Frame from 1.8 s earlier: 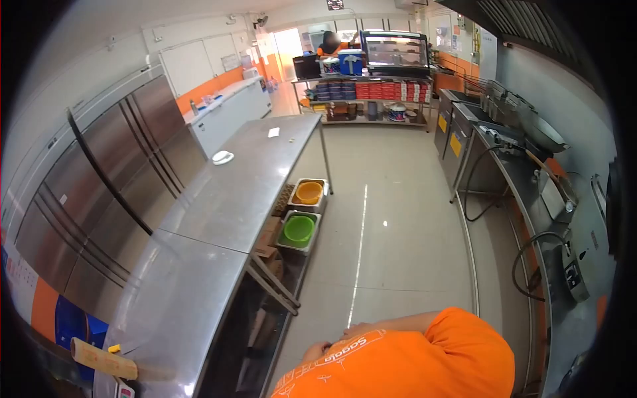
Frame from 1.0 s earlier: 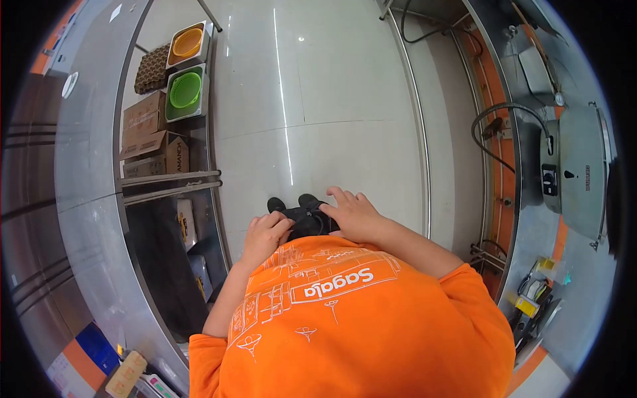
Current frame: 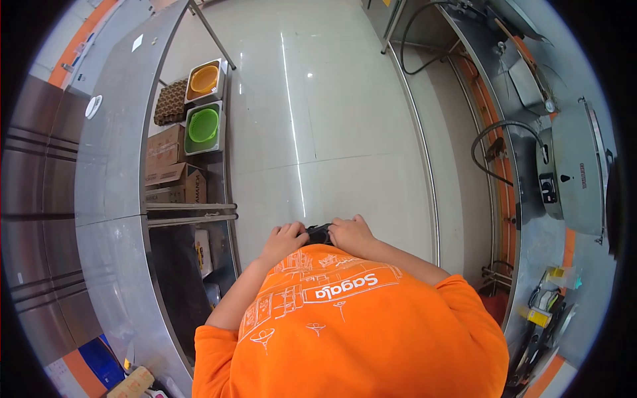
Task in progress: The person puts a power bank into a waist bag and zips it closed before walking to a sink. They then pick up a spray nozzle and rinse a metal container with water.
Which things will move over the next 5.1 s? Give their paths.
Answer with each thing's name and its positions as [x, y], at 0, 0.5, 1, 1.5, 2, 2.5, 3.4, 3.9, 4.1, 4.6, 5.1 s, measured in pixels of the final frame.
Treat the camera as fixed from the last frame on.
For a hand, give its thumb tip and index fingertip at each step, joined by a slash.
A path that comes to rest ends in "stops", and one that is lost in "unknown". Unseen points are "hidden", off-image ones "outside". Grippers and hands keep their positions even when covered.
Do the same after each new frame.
dark gray power bank: hidden [328, 234] [338, 235] [323, 238] [317, 235] [333, 235] [297, 234] [313, 233] stops
left hand: [302, 248]/[304, 242] [316, 232]/[318, 223] [316, 230]/[321, 221] [304, 238]/[303, 232] [304, 244]/[302, 234] [302, 238]/[303, 229] [299, 238]/[288, 227] [277, 237]/[294, 239] [277, 235]/[294, 234] [298, 251]/[292, 247] [292, 251]/[285, 245]
right hand: [331, 237]/[335, 236] [339, 229]/[330, 223] [356, 242]/[359, 238] [343, 245]/[338, 240] [338, 234]/[340, 228] [346, 254]/[329, 229] [296, 243]/[293, 222] [305, 225]/[308, 233] [308, 220]/[307, 231] [306, 215]/[300, 236] [304, 216]/[298, 235]

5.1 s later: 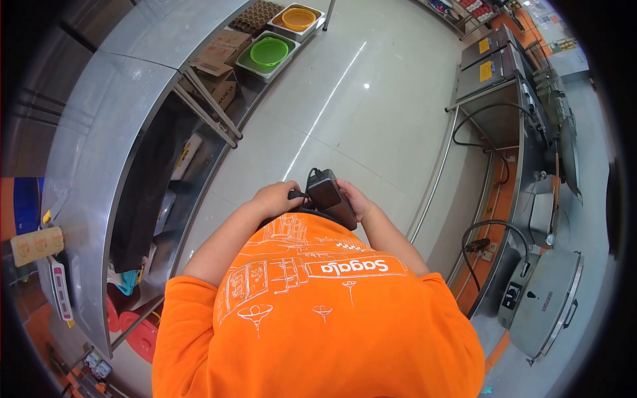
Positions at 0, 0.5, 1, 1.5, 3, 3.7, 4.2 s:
dark gray power bank: [331, 198] [349, 197] [351, 203] [350, 204] [334, 218] [344, 201] [338, 199]
left hand: [304, 201]/[297, 193] [301, 184]/[294, 196] [304, 185]/[301, 201] [303, 187]/[302, 194] [321, 186]/[318, 186] [319, 185]/[314, 185] [323, 183]/[321, 180]
right hand: [338, 178]/[317, 191] [358, 171]/[332, 182] [361, 174]/[329, 189] [362, 176]/[330, 192] [336, 236]/[334, 204] [342, 221]/[348, 201] [336, 216]/[340, 189]

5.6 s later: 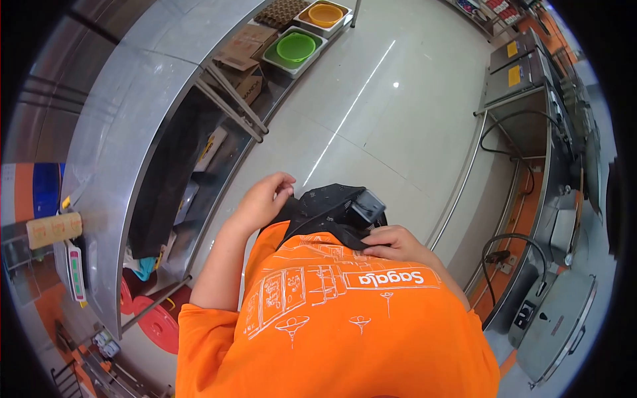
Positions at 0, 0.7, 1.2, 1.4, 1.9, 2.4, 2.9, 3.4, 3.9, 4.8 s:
dark gray power bank: [365, 209] [356, 211] [347, 217] [343, 214] [368, 233] [363, 222] [357, 219] [360, 221] [343, 224] [336, 233]
left hand: [291, 192]/[293, 184] [335, 198]/[332, 194] [328, 198]/[327, 188] [330, 199]/[328, 189] [328, 204]/[327, 196] [328, 201]/[327, 201] [306, 190]/[307, 198] [306, 181]/[309, 184] [308, 173]/[321, 187] [302, 217]/[310, 196]
right hand: [366, 254]/[359, 246] [372, 215]/[378, 201] [349, 235]/[354, 205] [348, 233]/[353, 205] [368, 254]/[366, 216] [370, 250]/[362, 208] [362, 241]/[352, 205] [370, 247]/[355, 205] [369, 248]/[349, 212] [349, 237]/[354, 228]

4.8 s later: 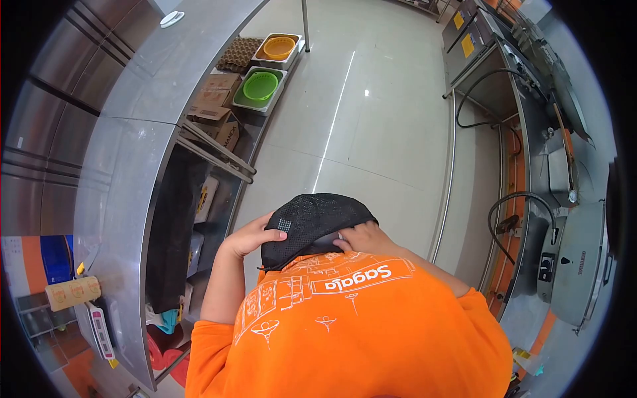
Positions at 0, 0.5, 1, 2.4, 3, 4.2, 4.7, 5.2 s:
dark gray power bank: [325, 242] hidden hidden [318, 229] hidden hidden hidden hidden
left hand: [287, 233]/[293, 215] [279, 216]/[294, 224] [281, 218]/[290, 231] [300, 250]/[295, 228] [288, 246]/[283, 241] [280, 271]/[279, 265] [256, 301]/[252, 298] [235, 384]/[232, 384]
right hand: [337, 243]/[341, 234] [321, 240]/[323, 228] [314, 249]/[308, 240] [317, 236]/[311, 221] [332, 232]/[320, 225] [337, 250]/[335, 246] [289, 280]/[283, 280] [240, 356]/[235, 358]

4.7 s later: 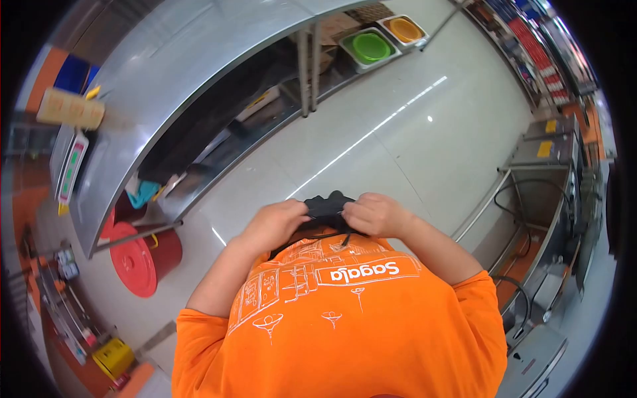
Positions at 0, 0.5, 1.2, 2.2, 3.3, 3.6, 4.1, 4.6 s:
left hand: [305, 221]/[302, 215] [196, 300]/[192, 299] [160, 320]/[168, 310] [124, 368]/[126, 367] [74, 324]/[74, 324] [79, 323]/[81, 322] [95, 338]/[97, 337] [59, 325]/[60, 323]
right hand: [357, 219]/[354, 215] [229, 271]/[223, 271] [146, 252]/[155, 250] [109, 281]/[110, 276] [77, 284]/[78, 280] [68, 278]/[69, 275] [59, 315]/[60, 315] [55, 332]/[54, 332]

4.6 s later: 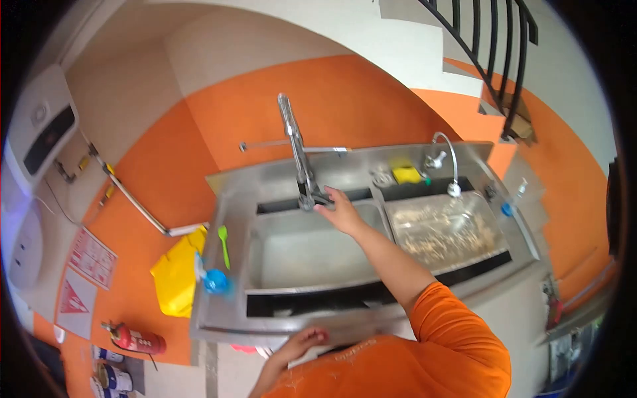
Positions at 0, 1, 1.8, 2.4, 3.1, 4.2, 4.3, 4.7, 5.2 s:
chrome and black spray nozzle: [305, 189] [400, 171] [395, 179] [388, 183] [395, 180] [402, 172] stops
left hand: [322, 338]/[328, 334] [316, 177]/[309, 165] [321, 184]/[323, 181] [337, 187]/[332, 177] [373, 153]/[375, 160] [373, 148]/[376, 150] [373, 148]/[376, 151] [374, 148]/[376, 154] [373, 150]/[376, 156]
right hand: [316, 211]/[324, 191] [393, 173]/[388, 163] [389, 180]/[384, 171] [382, 185]/[379, 175] [400, 204]/[409, 186] [443, 296]/[451, 294] stops

